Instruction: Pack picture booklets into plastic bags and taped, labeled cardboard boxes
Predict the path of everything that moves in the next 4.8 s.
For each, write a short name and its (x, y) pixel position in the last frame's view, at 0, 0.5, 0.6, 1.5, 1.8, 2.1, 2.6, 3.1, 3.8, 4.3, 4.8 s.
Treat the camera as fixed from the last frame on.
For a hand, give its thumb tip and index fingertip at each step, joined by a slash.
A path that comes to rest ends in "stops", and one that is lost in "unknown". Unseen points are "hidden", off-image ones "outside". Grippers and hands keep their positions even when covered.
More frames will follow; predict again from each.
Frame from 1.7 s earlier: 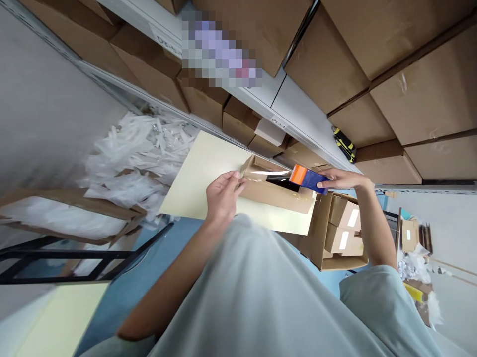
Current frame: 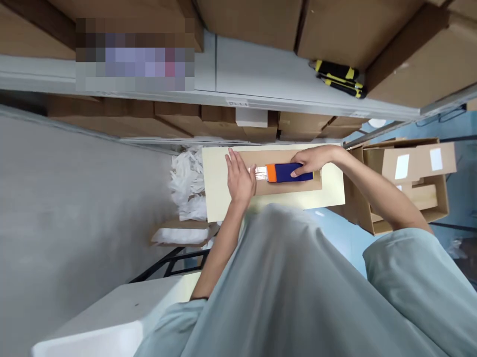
orange and blue tape dispenser: (290, 173) (353, 168) (346, 169) (333, 174) (350, 165) (298, 87) (266, 67) (271, 67) (271, 67) (265, 67) (277, 146)
brown cardboard box: (277, 173) (277, 173) (277, 173) (277, 173) (277, 173) (277, 173) (277, 173) (285, 171) (267, 176) stops
left hand: (256, 165)/(238, 151) (263, 162)/(239, 151) (264, 162)/(238, 151) (257, 165)/(237, 151) (256, 166)/(240, 151) (295, 131)/(300, 101) (260, 143)/(257, 124) (259, 172)/(249, 170) (229, 206)/(234, 199) (224, 176)/(233, 164) (279, 208)/(274, 198)
right hand: (291, 183)/(300, 179) (362, 169)/(367, 173) (351, 171)/(355, 171) (331, 182)/(333, 179) (345, 177)/(346, 171) (303, 112)/(305, 103) (283, 93)/(285, 71) (313, 168)/(326, 163) (297, 207)/(294, 207) (275, 83)/(282, 69) (283, 160)/(274, 149)

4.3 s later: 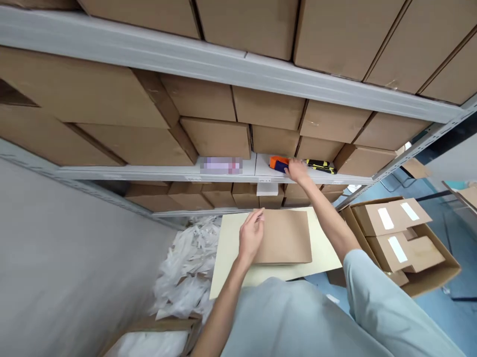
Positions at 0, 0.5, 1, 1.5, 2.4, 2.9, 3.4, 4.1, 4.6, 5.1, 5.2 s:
orange and blue tape dispenser: (281, 164) (290, 201) (326, 251) (337, 262) (332, 252) (327, 254) (319, 269) (332, 228) (306, 251) (301, 267) (299, 272)
left hand: (260, 219)/(264, 212) (297, 241)/(292, 237) (331, 262)/(326, 258) (336, 263)/(335, 263) (288, 268)/(286, 270) (283, 258)/(271, 261) unknown
right hand: (287, 169)/(290, 164) (297, 205)/(289, 202) (335, 260)/(323, 257) (347, 274)/(343, 270) (336, 259)/(336, 258) (330, 263)/(331, 260) (325, 275)/(323, 274) (336, 230)/(341, 238) (314, 249)/(307, 252) unknown

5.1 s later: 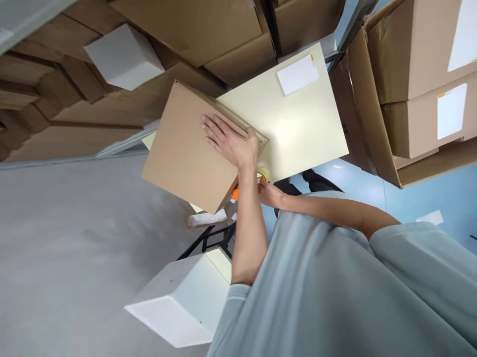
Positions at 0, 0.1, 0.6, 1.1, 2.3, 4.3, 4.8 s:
orange and blue tape dispenser: (262, 179) (261, 184) (304, 122) (271, 176) (291, 145) hidden outside
brown cardboard box: (200, 147) (203, 147) (207, 148) (208, 170) (219, 173) (216, 164) (229, 170)
left hand: (251, 127)/(214, 112) (247, 133)/(214, 111) (258, 140)/(227, 117) (265, 174)/(251, 156) (277, 178)/(283, 170) (257, 160)/(245, 146) (192, 107)/(179, 98)

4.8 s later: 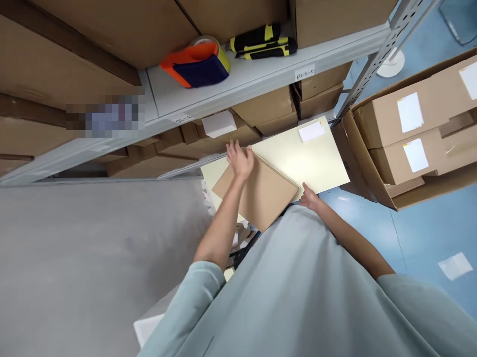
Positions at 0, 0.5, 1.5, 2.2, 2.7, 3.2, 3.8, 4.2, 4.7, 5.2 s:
brown cardboard box: (259, 190) (250, 177) (249, 179) (254, 178) (247, 173) stops
white shipping label: (312, 131) (312, 131) (312, 131) (312, 131) (312, 131) (312, 131) (307, 128) (305, 127) (314, 122) (326, 115)
left hand: (250, 149)/(242, 145) (198, 169)/(207, 165) (217, 207)/(219, 188) (241, 212)/(225, 194) (298, 141)/(294, 135) (301, 137)/(300, 137) (300, 136)/(297, 137) (298, 135)/(296, 137) (313, 130)/(312, 126) (315, 135)/(314, 120)

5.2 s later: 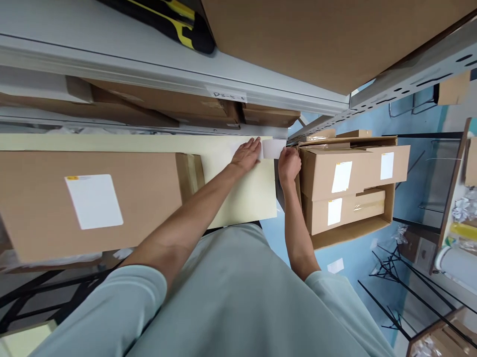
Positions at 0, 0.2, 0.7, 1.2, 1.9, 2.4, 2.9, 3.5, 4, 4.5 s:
white shipping label: (274, 149) (274, 150) (279, 156) (257, 187) hidden hidden hidden hidden hidden hidden
left hand: (257, 161)/(261, 142) (255, 156)/(261, 142) (256, 157)/(262, 141) (247, 169)/(259, 163) outside unknown
right hand: (285, 148)/(284, 151) (285, 150)/(284, 153) (291, 164)/(288, 166) (260, 188)/(256, 183) outside unknown

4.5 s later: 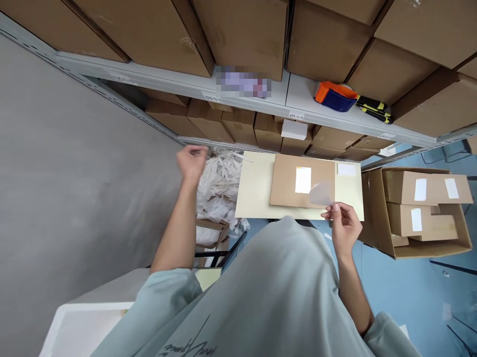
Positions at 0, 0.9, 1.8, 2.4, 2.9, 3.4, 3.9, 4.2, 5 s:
white shipping label: (321, 194) (308, 181) (309, 202) (306, 175) (304, 178) stops
left hand: (218, 153)/(219, 156) (302, 182)/(295, 184) (309, 193)/(303, 193) (299, 175)/(297, 177) (296, 178)/(296, 179) (297, 179)/(296, 181) (299, 184)/(296, 181) (298, 176)/(294, 169) (304, 189)/(304, 173)
right hand: (334, 205)/(331, 206) (318, 204)/(311, 199) (324, 208)/(320, 211) (313, 176)/(313, 179) (311, 179)/(311, 181) (312, 180)/(311, 182) (307, 183)/(310, 182) (308, 177)/(307, 175) (306, 183)/(305, 171)

